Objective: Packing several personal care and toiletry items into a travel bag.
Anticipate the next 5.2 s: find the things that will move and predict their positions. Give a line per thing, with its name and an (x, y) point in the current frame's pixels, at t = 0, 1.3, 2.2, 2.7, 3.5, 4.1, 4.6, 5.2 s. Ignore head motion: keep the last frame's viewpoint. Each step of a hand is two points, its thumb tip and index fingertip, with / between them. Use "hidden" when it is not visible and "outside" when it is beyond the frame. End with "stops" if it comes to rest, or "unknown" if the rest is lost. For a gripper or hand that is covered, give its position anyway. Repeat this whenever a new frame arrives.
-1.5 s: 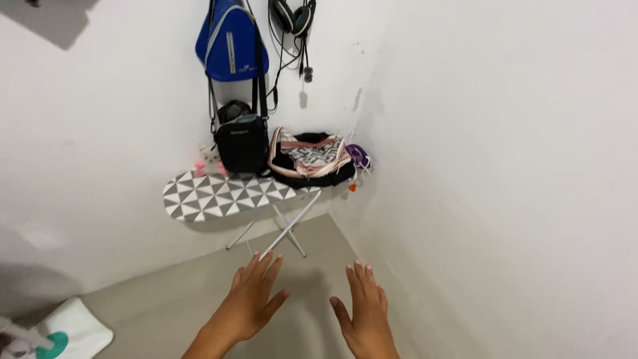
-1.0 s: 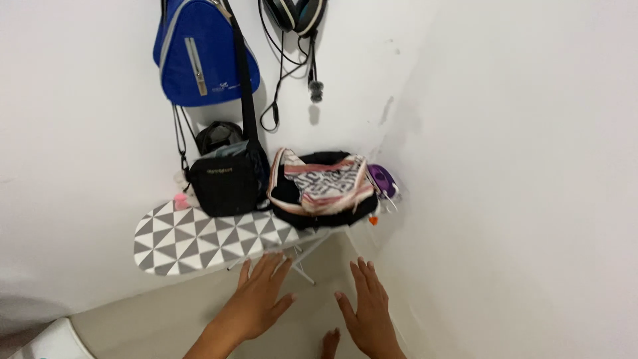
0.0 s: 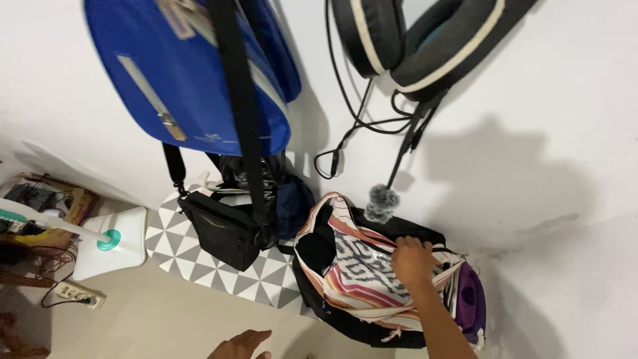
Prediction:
patterned fabric bag with black lining: (374, 274) outside outside outside outside outside outside outside
left hand: (269, 351)/(265, 332) outside outside outside outside outside outside outside
right hand: (401, 254)/(400, 250) outside outside outside outside outside outside outside

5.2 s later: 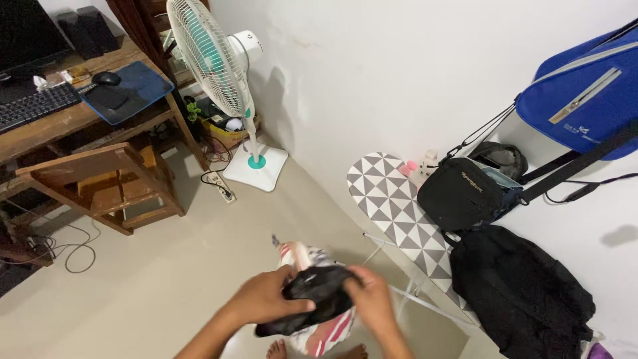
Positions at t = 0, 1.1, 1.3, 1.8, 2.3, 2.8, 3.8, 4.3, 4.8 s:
patterned fabric bag with black lining: (311, 299) (313, 288) (318, 291) (277, 312) outside outside outside outside outside
left hand: (310, 309)/(293, 282) (248, 253)/(270, 261) (249, 266)/(267, 268) (213, 307)/(220, 341) outside outside outside outside outside
right hand: (349, 280)/(346, 271) (392, 281)/(372, 288) (392, 276)/(370, 285) (326, 289)/(315, 270) (208, 295)/(196, 303) outside outside outside outside

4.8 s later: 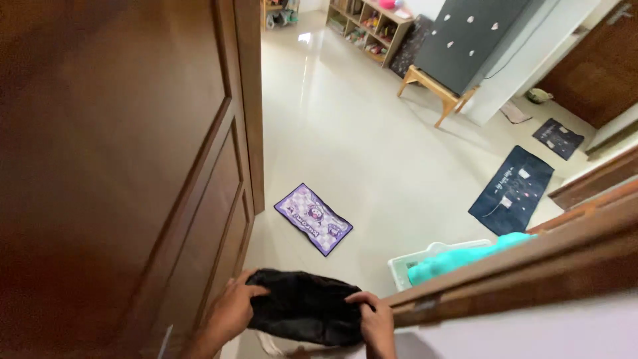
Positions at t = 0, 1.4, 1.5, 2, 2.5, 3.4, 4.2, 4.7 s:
patterned fabric bag with black lining: (304, 309) (405, 89) (407, 79) (408, 61) (403, 47) outside (389, 2) (371, 21)
left hand: (242, 302)/(265, 292) (387, 88)/(391, 71) (389, 80)/(392, 63) (392, 60)/(393, 46) (391, 42)/(391, 32) outside outside (369, 18)/(366, 18)
right hand: (361, 302)/(349, 298) (417, 100)/(426, 88) (418, 90)/(426, 79) (418, 70)/(425, 62) (412, 55)/(419, 54) outside (394, 18)/(396, 16) (373, 40)/(376, 43)

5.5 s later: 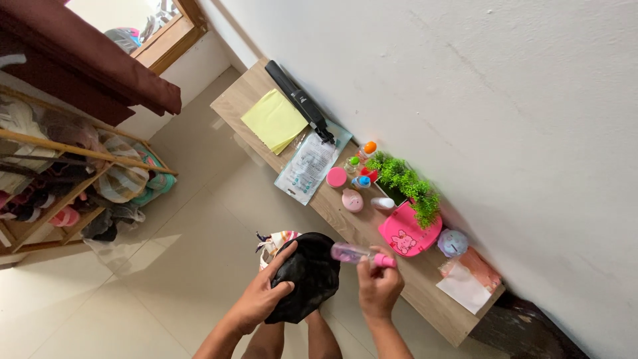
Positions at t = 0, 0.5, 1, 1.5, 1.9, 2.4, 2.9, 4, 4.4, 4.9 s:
patterned fabric bag with black lining: (299, 275) (359, 353) (446, 356) (442, 288) (433, 261) (413, 274) (401, 295) (408, 276) stops
clear spray bottle with pink top: (361, 256) outside outside (483, 317) (478, 279) (465, 300) (436, 321) (431, 308) stops
white lotion bottle: (383, 203) (383, 203) (383, 203) (383, 203) (383, 203) (383, 203) (383, 203) (449, 269) (432, 285) (422, 303)
left hand: (289, 288)/(296, 246) (302, 351)/(337, 326) (409, 332)/(423, 309) (413, 269)/(415, 246) (408, 236)/(411, 223) (394, 239)/(392, 228) (381, 251)/(376, 246) (385, 238)/(383, 232) (388, 240)/(387, 234) (392, 242)/(392, 236)
right hand: (363, 257)/(371, 250) outside outside (476, 313)/(487, 302) (467, 278)/(479, 275) (458, 293)/(479, 284) (437, 313)/(454, 304) (448, 275)/(462, 269) (435, 282)/(443, 275) (426, 274)/(449, 261)

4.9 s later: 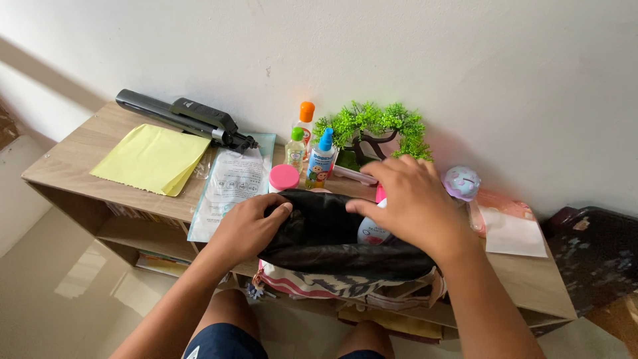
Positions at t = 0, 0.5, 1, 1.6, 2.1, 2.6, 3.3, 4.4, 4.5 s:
patterned fabric bag with black lining: (339, 245) (335, 245) (343, 244) (329, 238) (330, 243) (339, 241) (338, 248) (333, 233) (331, 233)
white lotion bottle: (374, 228) (348, 191) stops
blue spray bottle: (320, 161) (319, 163) (338, 179) (325, 202) (319, 177) stops
white jar with pink lid: (284, 178) (284, 178) (284, 178) (284, 178) (264, 171) (269, 147) (298, 218) (297, 208) (297, 208)
small bottle with green cap: (295, 150) (295, 150) (295, 150) (295, 150) (295, 150) (295, 150) (295, 150) (285, 140) (288, 159)
left hand: (287, 205)/(285, 206) (285, 211)/(289, 204) (282, 203)/(284, 198) (268, 204)/(272, 197) (279, 211)/(282, 207) (277, 206)/(283, 202) (276, 201)/(281, 197) (271, 206)/(262, 185) (271, 206)/(263, 185)
right hand: (353, 209)/(367, 171) (326, 149)/(325, 137) (362, 154)/(360, 138) (339, 200)/(339, 179) (272, 168)/(281, 159) (281, 161)/(287, 129) (306, 222)/(303, 194) (301, 122)/(302, 106) (303, 137)/(301, 119)

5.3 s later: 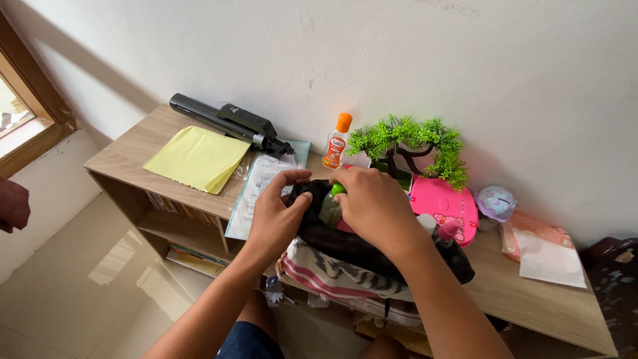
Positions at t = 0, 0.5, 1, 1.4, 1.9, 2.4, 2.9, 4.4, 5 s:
patterned fabric bag with black lining: (364, 251) (360, 261) (368, 244) (368, 246) (368, 246) (368, 246) (368, 246) (360, 249) (341, 243)
small bottle with green cap: (332, 204) (326, 192) stops
clear bottle with orange cap: (337, 142) (337, 142) (337, 142) (337, 142) (337, 142) (335, 129) (325, 110) (315, 194) (313, 195)
left hand: (309, 194)/(310, 176) (317, 208)/(309, 189) (320, 221)/(290, 175) (307, 196)/(286, 174) (299, 183)/(287, 162) (340, 130)/(329, 102) (335, 122)/(330, 98) (285, 222)/(294, 209) (277, 229)/(291, 215)
right hand: (335, 197)/(334, 183) (334, 204)/(333, 168) (456, 235)/(469, 227) (461, 244)/(459, 239) (477, 217)/(486, 211) (354, 141)/(356, 125) (344, 128)/(353, 102) (314, 205)/(317, 158) (353, 130)/(353, 115)

